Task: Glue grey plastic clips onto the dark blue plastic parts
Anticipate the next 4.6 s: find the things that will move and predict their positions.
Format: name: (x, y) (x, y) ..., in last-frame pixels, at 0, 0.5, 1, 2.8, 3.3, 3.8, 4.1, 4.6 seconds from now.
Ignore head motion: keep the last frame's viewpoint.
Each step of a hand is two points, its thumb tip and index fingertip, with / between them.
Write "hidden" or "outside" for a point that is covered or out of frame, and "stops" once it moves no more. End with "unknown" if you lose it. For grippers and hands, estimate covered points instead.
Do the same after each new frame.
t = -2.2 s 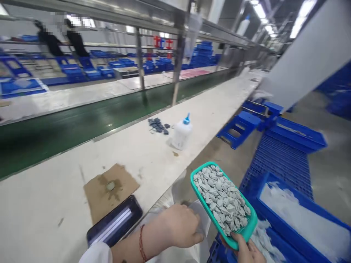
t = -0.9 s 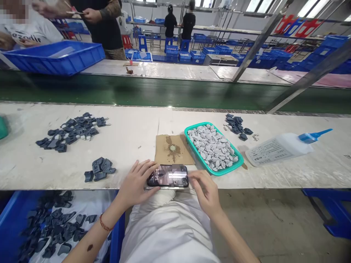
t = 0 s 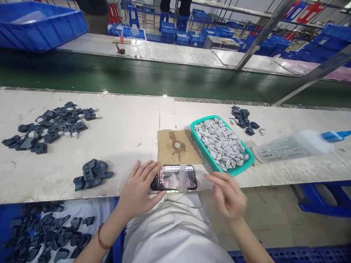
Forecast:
grey plastic clip: hidden hidden hidden hidden (210, 157) (208, 138) (187, 124) (185, 127)
left hand: (162, 187)/(163, 166) (164, 190)/(163, 171) (160, 188)/(160, 172) (158, 198)/(158, 196) unknown
right hand: (215, 180)/(205, 175) (219, 164)/(222, 146) (220, 150)/(221, 139) (191, 171)/(193, 168) (208, 160)/(204, 153) (203, 141)/(206, 137) (187, 124)/(186, 121) (185, 126)/(184, 125)

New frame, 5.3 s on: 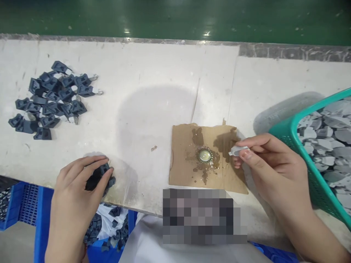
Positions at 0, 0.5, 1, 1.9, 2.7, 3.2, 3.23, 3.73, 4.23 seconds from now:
grey plastic clip: (239, 151) (236, 153) (231, 153) (217, 157) (213, 160) (218, 159) (217, 160) (208, 167) (203, 172)
dark blue plastic part: hidden hidden (130, 160) (177, 162) (186, 167) (191, 172) (191, 172) (192, 173) (191, 177)
right hand: (237, 150)/(236, 148) (234, 152)/(235, 150) (226, 152)/(230, 150) (212, 162)/(211, 161) (211, 166)/(212, 165) (217, 166)/(219, 161) (217, 167)/(219, 161) (210, 172)/(208, 168) (207, 176)/(204, 181)

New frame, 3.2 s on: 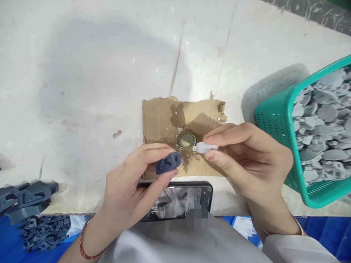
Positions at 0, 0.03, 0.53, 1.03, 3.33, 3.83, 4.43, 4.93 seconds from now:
grey plastic clip: (205, 148) (204, 149) (190, 160) (184, 166) (109, 111) stops
dark blue plastic part: (168, 163) (168, 163) (169, 165) (167, 170) (93, 126) stops
grey plastic clip: hidden hidden hidden hidden (215, 153) (206, 146) (216, 141) (192, 140)
dark blue plastic part: hidden hidden hidden hidden hidden (165, 168) (169, 166) (171, 161)
left hand: (167, 167)/(174, 157) (167, 167)/(175, 158) (170, 170)/(180, 160) (172, 173)/(184, 164) unknown
right hand: (201, 154)/(205, 149) (201, 156)/(205, 149) (192, 164)/(191, 162) (188, 169)/(185, 180) (213, 165)/(224, 157) (208, 153)/(210, 134) (218, 138)/(218, 136) (193, 147)/(191, 153)

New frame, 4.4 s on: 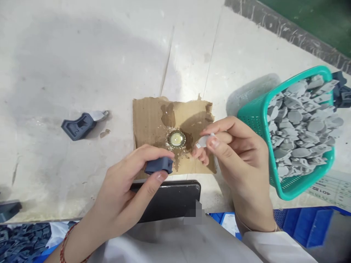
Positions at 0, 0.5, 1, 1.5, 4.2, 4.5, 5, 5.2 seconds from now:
grey plastic clip: (204, 141) (182, 141) (182, 141) (194, 156) (112, 126) stops
dark blue plastic part: (159, 166) (160, 161) (161, 165) (165, 170) (90, 130) stops
left hand: (157, 171)/(172, 160) (163, 167)/(173, 156) (165, 168)/(172, 162) (169, 170)/(172, 170) (32, 199)/(3, 165) (18, 206)/outside (9, 231)/outside (18, 226)/outside
right hand: (203, 137)/(203, 136) (181, 147)/(179, 153) (182, 145)/(182, 155) (195, 150)/(192, 155) unknown

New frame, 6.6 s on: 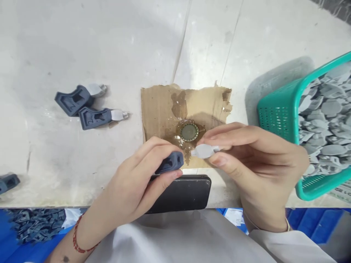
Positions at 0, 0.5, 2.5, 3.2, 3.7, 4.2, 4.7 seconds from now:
grey plastic clip: (205, 151) (188, 158) (89, 134) stops
dark blue plastic part: (169, 163) (169, 163) (62, 134) stops
grey plastic clip: hidden hidden (336, 102) (240, 142) (218, 142) (251, 145) (230, 139)
dark blue plastic part: hidden hidden hidden hidden (148, 157) (175, 159) (173, 154)
right hand: (201, 155)/(207, 147) (188, 164)/(188, 158) (329, 108)/(332, 94) (245, 134)/(236, 132) (222, 129)/(222, 144) (260, 115)/(246, 143) (232, 130)/(219, 125)

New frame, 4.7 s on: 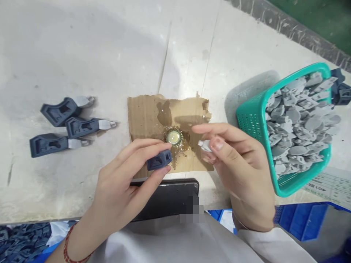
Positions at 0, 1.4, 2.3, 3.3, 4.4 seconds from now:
grey plastic clip: (206, 145) (181, 152) (179, 158) (163, 158) (84, 142)
dark blue plastic part: (159, 160) (161, 160) (161, 165) (150, 167) (57, 146)
left hand: (160, 164)/(168, 151) (165, 163)/(167, 156) (166, 170)/(170, 166) (163, 172)/(168, 169) outside
right hand: (208, 137)/(197, 132) (178, 146)/(181, 158) (168, 155)/(186, 169) (175, 171)/(175, 179) unknown

